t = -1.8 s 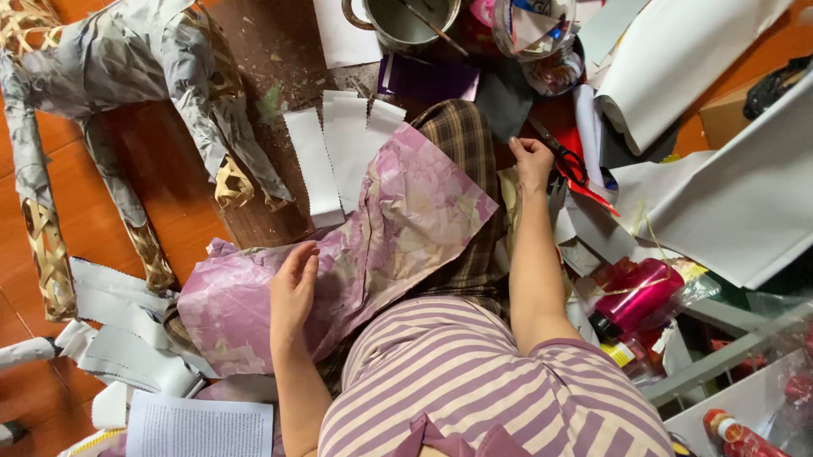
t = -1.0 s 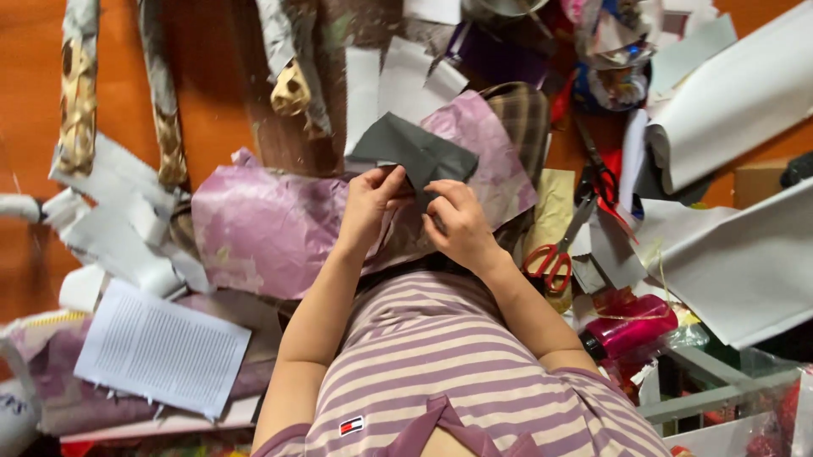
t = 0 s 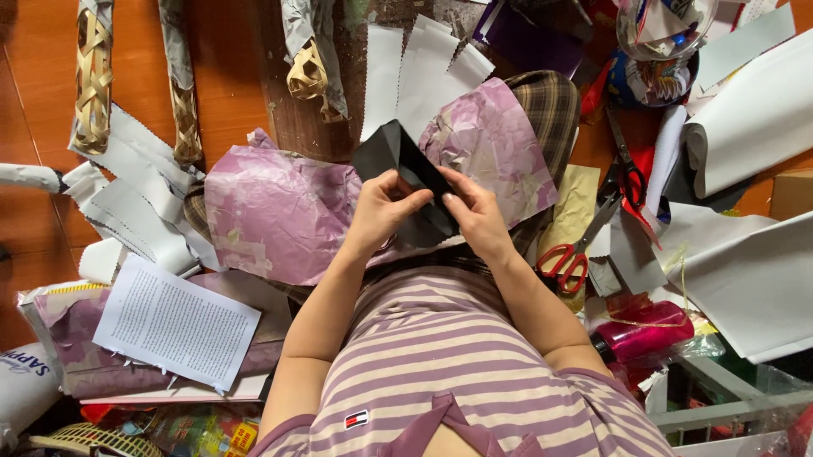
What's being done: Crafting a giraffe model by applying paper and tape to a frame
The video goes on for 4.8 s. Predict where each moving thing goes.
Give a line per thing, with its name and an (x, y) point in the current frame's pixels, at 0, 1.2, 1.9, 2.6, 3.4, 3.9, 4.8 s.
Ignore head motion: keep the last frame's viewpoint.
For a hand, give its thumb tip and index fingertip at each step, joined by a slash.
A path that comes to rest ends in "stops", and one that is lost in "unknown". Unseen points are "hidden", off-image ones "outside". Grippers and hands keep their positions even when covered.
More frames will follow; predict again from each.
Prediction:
dark grey paper square: (404, 178) (351, 160) (361, 126) (354, 92) (373, 81) (380, 89) (386, 78)
purple paper strip with white back: hidden hidden hidden hidden (98, 202) (98, 202) outside
long white serrated paper strips: hidden hidden hidden hidden (98, 202) (98, 202) outside
left hand: (434, 196)/(417, 200) (318, 186)/(302, 160) (306, 107)/(328, 126) (303, 118)/(301, 105) (158, 172)/(142, 172) (109, 129)/(83, 110) outside
right hand: (444, 198)/(437, 167) (371, 153)/(364, 108) (397, 99)/(383, 54) (374, 92)/(377, 56) (386, 87)/(383, 55) (380, 79)/(390, 58) (413, 46)/(409, 18)

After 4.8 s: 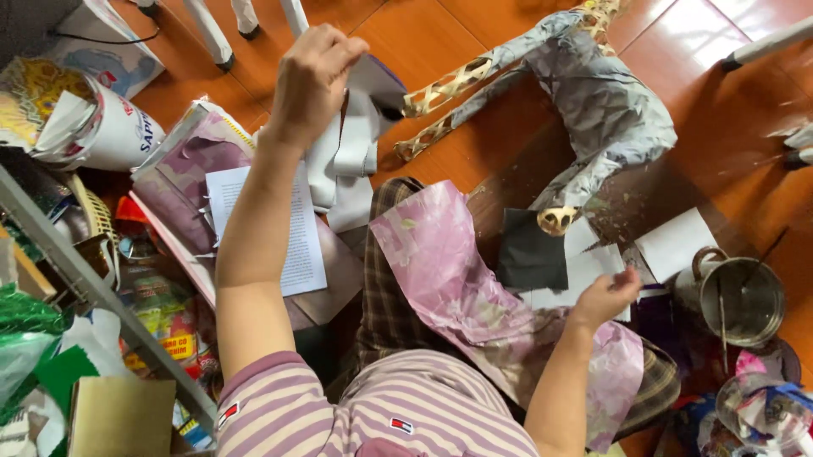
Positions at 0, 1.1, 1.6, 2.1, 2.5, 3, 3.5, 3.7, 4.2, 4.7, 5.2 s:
paper-covered bamboo giraffe frame: (603, 102) (603, 102) (603, 102) (603, 102) (603, 102) (603, 102) (603, 102) (603, 102) (603, 102) (603, 102) (636, 154)
dark grey paper square: (532, 251) (532, 251) (532, 251) (532, 251) (532, 251) (512, 239) (501, 250) (498, 247) (491, 222) (521, 218) (510, 231)
purple paper strip with white back: (371, 83) (642, 413) outside outside (567, 441) (565, 387) stops
long white serrated paper strips: (371, 83) (611, 399) outside outside outside (556, 413) stops
left hand: (354, 52)/(364, 50) (565, 361)/(695, 272) (609, 377)/(668, 378) (515, 411)/(535, 415) (514, 394)/(531, 376) (517, 236)/(518, 245) (515, 225)/(516, 223) (523, 215)/(524, 222) (530, 210)/(537, 222) (569, 236)/(551, 216) (586, 231)/(574, 196)
right hand: (606, 277)/(626, 265) (632, 355)/(649, 336) unknown

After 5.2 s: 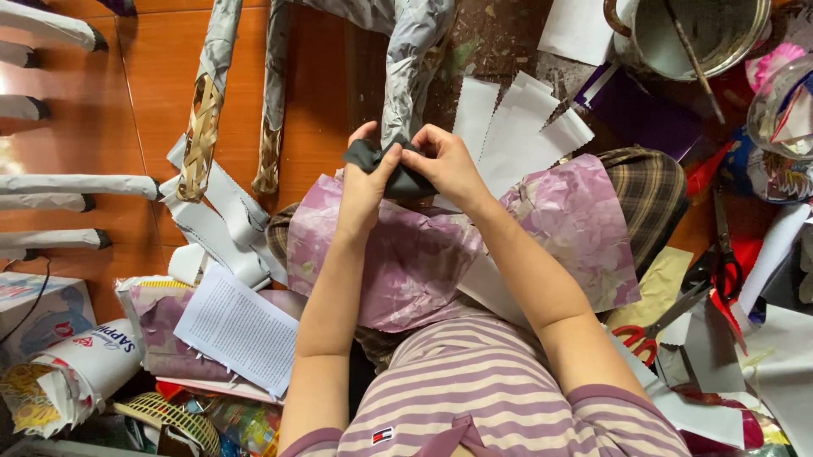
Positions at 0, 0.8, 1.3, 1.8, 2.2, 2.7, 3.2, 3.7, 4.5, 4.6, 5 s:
paper-covered bamboo giraffe frame: (387, 15) (407, 37) (404, 52) (404, 56) (397, 64) (390, 75) (374, 119) stops
dark grey paper square: (394, 171) (405, 183) (376, 237) (378, 241) (381, 238) (383, 243) (367, 240) (368, 259) (399, 222) (400, 210) (404, 188)
left hand: (399, 146)/(370, 122) (419, 139)/(380, 97) (364, 188)/(364, 175) (389, 187)/(388, 187) (395, 188)/(395, 190) (401, 185)/(401, 186) (357, 185)/(370, 175) (336, 202)/(369, 177) (368, 200)/(379, 196) (366, 185)/(381, 180) (372, 160)/(393, 154)
right hand: (399, 157)/(410, 155) (420, 171)/(420, 156) (400, 208)/(402, 204) (399, 198)/(402, 139) (406, 193)/(401, 139) (407, 195)/(390, 149) (437, 183)/(434, 150) (408, 221)/(414, 183) (445, 194)/(450, 178) (447, 181)/(450, 169) (452, 221)/(472, 145)

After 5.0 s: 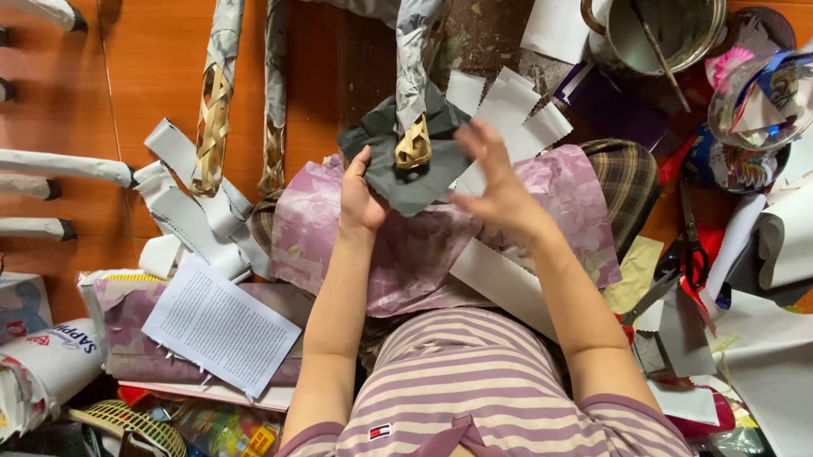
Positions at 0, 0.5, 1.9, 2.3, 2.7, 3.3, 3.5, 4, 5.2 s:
paper-covered bamboo giraffe frame: (409, 19) outside (394, 6) (388, 11) (410, 21) (421, 43) (422, 49) (421, 59) outside
dark grey paper square: (404, 165) (398, 142) (436, 150) (421, 160) (412, 168) (406, 158) (404, 153) (400, 148) (418, 180)
purple paper strip with white back: (502, 282) (502, 282) (502, 282) (502, 282) (502, 282) (502, 282) (502, 282) (502, 272) (653, 83)
left hand: (367, 146)/(388, 142) (392, 166)/(405, 169) (440, 131)/(417, 109) (434, 134)/(422, 126) (425, 134)/(409, 100) (419, 124)/(414, 118) (416, 125)/(412, 118) (408, 114)/(406, 112) (424, 147)/(421, 136)
right hand: (448, 203)/(470, 126) (426, 143)/(428, 146) (426, 179)/(425, 186) (428, 164)/(433, 142) (424, 151)/(418, 136) (436, 149)/(436, 108) (412, 171)/(442, 111) (508, 288)/(512, 249) outside

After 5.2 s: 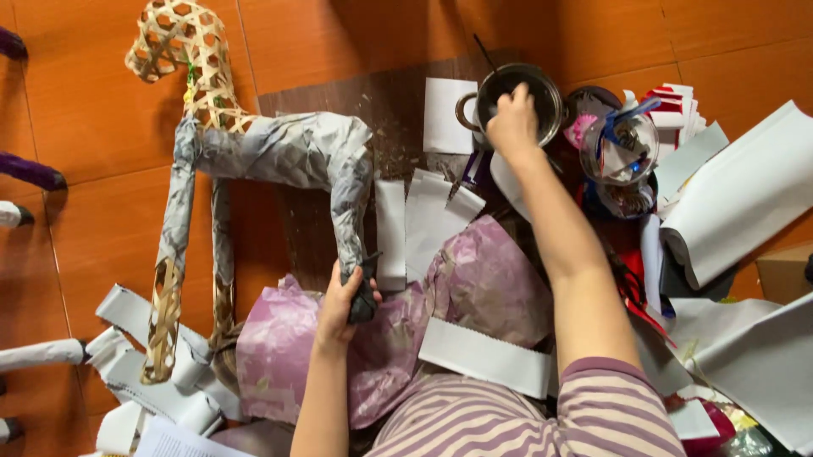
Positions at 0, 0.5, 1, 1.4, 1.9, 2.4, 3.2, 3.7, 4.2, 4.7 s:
paper-covered bamboo giraffe frame: (273, 150) (283, 160) (305, 171) (313, 184) (337, 194) (337, 194) (344, 199) (302, 178) (299, 173) (294, 171)
dark grey paper square: (361, 296) (366, 297) (348, 302) (343, 306) (351, 307) (351, 307) hidden hidden (371, 310) (358, 309)
purple paper strip with white back: (511, 184) (502, 203) (410, 297) (398, 287) (417, 269) (419, 256) (418, 257) (425, 266) (408, 226) (282, 264)
left hand: (357, 268)/(354, 258) (352, 271)/(352, 257) (306, 263)/(320, 242) (308, 287)/(327, 283) (321, 281)/(324, 291) (315, 286)/(318, 291) (380, 301)/(335, 266) (373, 288)/(341, 264) (357, 277)/(331, 254) (252, 247)/(193, 248)
right hand: (504, 113)/(505, 107) (493, 149)/(481, 130) (350, 295)/(328, 282) (347, 307)/(321, 287) (381, 283)/(387, 289) (381, 282)/(390, 277) (386, 283)/(389, 280) (364, 271)/(359, 263) (344, 253)/(346, 258) (337, 248)/(356, 235)

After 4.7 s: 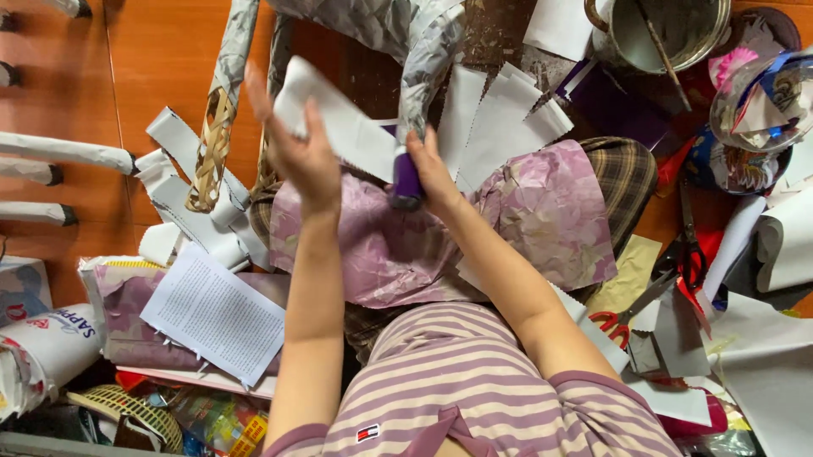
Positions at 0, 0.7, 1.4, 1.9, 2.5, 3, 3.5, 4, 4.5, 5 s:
paper-covered bamboo giraffe frame: (375, 19) (356, 19) (365, 11) (362, 3) outside (363, 4) outside outside outside outside
purple paper strip with white back: (343, 124) (536, 117) (472, 125) (334, 103) (366, 22) (461, 126) (449, 136) (341, 41) (417, 92) (480, 115)
left hand: (312, 97)/(252, 75) (429, 157)/(394, 134) (430, 152)/(382, 107) (334, 106)/(308, 95) (448, 77)/(436, 66) (425, 140)/(397, 113) (433, 165)/(395, 111) (411, 63)/(401, 18) (428, 118)/(370, 78) (436, 129)/(404, 91)
right hand: (402, 127)/(420, 122) (424, 148)/(435, 171) (408, 106)/(390, 119) (405, 102)/(387, 111) (407, 153)/(435, 117) (431, 141)/(433, 155) (389, 109)/(397, 122) (385, 134)/(421, 95) (435, 124)/(438, 116) (569, 110)/(576, 108)

